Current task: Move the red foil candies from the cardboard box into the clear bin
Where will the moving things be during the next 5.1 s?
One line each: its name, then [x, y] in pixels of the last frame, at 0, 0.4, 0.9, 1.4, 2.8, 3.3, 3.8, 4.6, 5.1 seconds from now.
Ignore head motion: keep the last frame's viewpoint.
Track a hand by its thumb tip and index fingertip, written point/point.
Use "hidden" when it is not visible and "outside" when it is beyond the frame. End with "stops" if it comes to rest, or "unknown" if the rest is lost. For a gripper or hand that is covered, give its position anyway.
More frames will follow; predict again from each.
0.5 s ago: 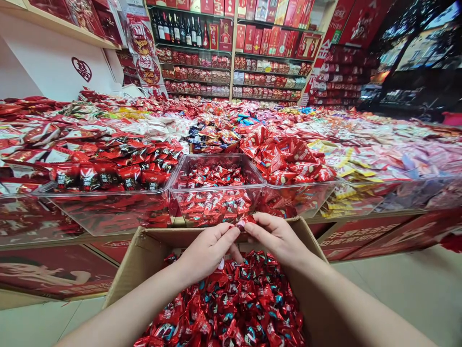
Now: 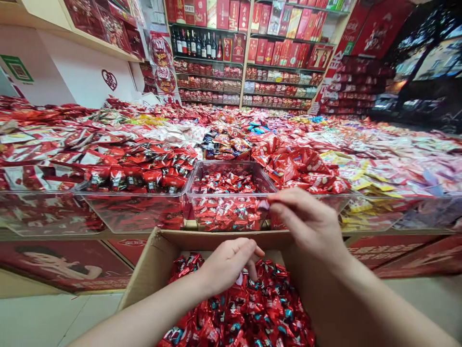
red foil candy: [264, 205] [208, 187] hidden hidden hidden hidden hidden hidden hidden
red foil candy: [240, 279] [235, 272] [229, 265] [232, 259] [249, 236] [237, 174] [229, 181] hidden hidden
red foil candy: hidden hidden hidden hidden hidden hidden hidden [238, 261] [253, 248]
left hand: [254, 240]/[265, 257] [255, 251]/[262, 269] [241, 231]/[250, 245] [225, 215]/[234, 222] [248, 240]/[247, 229] [255, 261]/[259, 243] [254, 262]/[262, 249] [244, 237]/[252, 249] [254, 241]/[258, 239]
right hand: [275, 206]/[267, 198] [213, 195]/[213, 195] [220, 189]/[222, 193] [240, 268]/[236, 244] [259, 245]/[258, 231] [245, 175]/[232, 171] [230, 188]/[230, 186] [240, 276]/[240, 263] [257, 258]/[253, 244]

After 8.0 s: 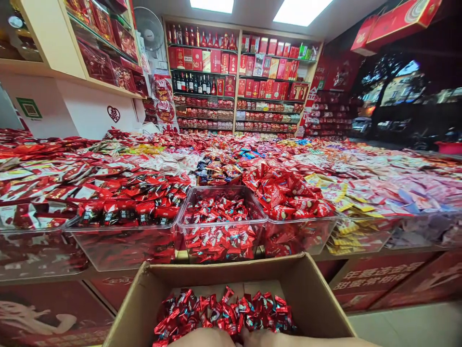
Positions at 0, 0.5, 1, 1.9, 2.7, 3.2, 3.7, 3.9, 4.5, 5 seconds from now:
red foil candy: hidden hidden hidden [245, 283] [255, 262] [254, 261] [218, 207] [211, 221] hidden hidden
red foil candy: hidden hidden hidden hidden [248, 292] [254, 303] [253, 302] [254, 315] [252, 304] [247, 269]

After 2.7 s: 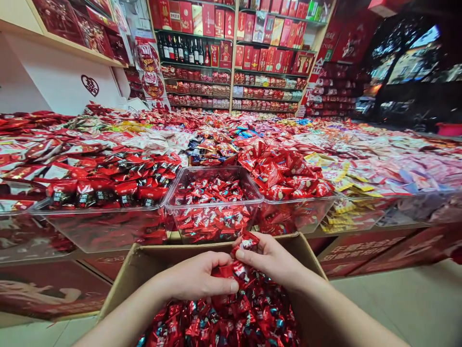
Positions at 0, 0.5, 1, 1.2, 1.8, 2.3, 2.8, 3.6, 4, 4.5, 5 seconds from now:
red foil candy: [247, 244] [246, 242] [208, 188] [201, 203] hidden hidden hidden hidden hidden hidden hidden
red foil candy: [238, 273] [245, 282] [243, 281] [244, 293] [242, 283] [238, 250] [244, 250] [220, 168] [216, 184] hidden hidden
red foil candy: hidden hidden hidden hidden hidden hidden hidden [222, 255] [221, 258] [223, 247] [239, 238]
left hand: [241, 286]/[244, 282] [246, 283]/[246, 286] [246, 287]/[239, 288] [246, 300]/[242, 296] [244, 288]/[240, 286] [241, 254]/[240, 262] [241, 253]/[236, 263] [239, 258]/[236, 266] [237, 264]/[235, 270] [227, 275]/[224, 274] [234, 256]/[232, 229]
right hand: [238, 256]/[235, 251] [240, 252]/[240, 236] [216, 192]/[202, 191] [217, 210]/[202, 215] [206, 190]/[197, 192] [246, 258]/[245, 245] [249, 262]/[246, 239] [220, 181]/[221, 173] [210, 184]/[212, 183] [237, 250]/[222, 237] [250, 237]/[250, 239]

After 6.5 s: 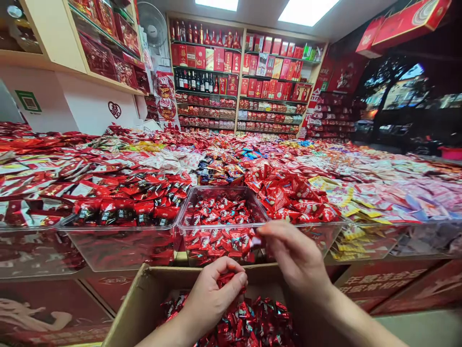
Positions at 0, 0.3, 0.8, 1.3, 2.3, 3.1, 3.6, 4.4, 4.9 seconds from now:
red foil candy: [256, 241] [229, 198] hidden hidden hidden hidden hidden hidden hidden
red foil candy: [227, 280] [226, 282] [226, 270] [242, 269] [239, 258] [197, 198] hidden hidden hidden
red foil candy: hidden hidden hidden hidden [222, 272] [226, 285] [230, 283] [236, 280] [248, 262]
red foil candy: hidden hidden hidden hidden hidden hidden hidden [241, 309] [245, 299]
left hand: [245, 273]/[243, 278] [245, 274]/[243, 282] [223, 248]/[232, 255] [237, 258]/[243, 251] [240, 266]/[235, 250] [244, 282]/[245, 274] [235, 267]/[247, 272] [233, 260]/[253, 258] [248, 269]/[256, 265]
right hand: [268, 236]/[256, 228] [229, 198]/[228, 197] [224, 203]/[220, 203] [241, 275]/[241, 269] [249, 264]/[246, 258] [195, 201]/[197, 200] [224, 329]/[217, 300] [246, 288]/[241, 264] [253, 263]/[252, 263]

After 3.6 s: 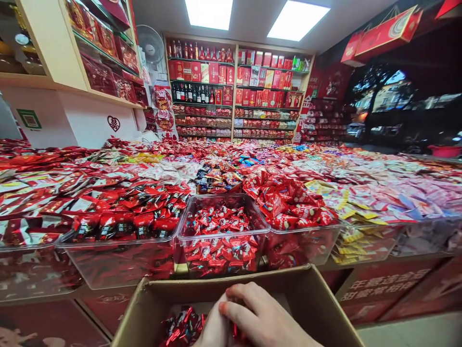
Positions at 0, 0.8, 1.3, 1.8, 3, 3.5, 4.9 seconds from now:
red foil candy: [233, 296] [240, 292] [250, 272] [249, 284] [242, 249] hidden hidden
red foil candy: hidden [246, 322] [249, 311] [243, 315] [228, 307] [233, 307] [260, 285]
left hand: [238, 278]/[250, 283] [236, 270]/[255, 267] [251, 280]/[258, 275] [244, 276]/[254, 267] [229, 266]/[242, 274] [240, 277]/[242, 283] [251, 283]/[259, 280]
right hand: [229, 346]/[220, 314] [250, 300]/[243, 275] [255, 273]/[254, 272] [260, 285]/[259, 282] [259, 261]/[247, 256] [232, 211]/[234, 208] [269, 299]/[262, 293]

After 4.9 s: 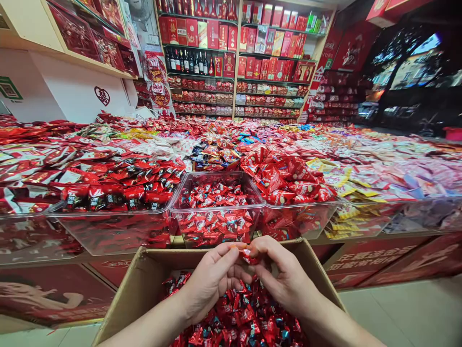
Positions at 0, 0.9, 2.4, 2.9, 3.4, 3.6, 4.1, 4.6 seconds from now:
handful of red foil candies: hidden hidden hidden hidden [230, 311] [235, 292] [232, 284] [241, 290]
left hand: [240, 253]/[248, 250] [244, 261]/[233, 260] outside outside/[243, 346] [223, 335]/[215, 323] [236, 306]/[238, 299] [229, 256]/[247, 265] [245, 276]/[241, 266]
right hand: [257, 267]/[250, 261] [246, 282]/[241, 261] outside/[229, 334] unknown

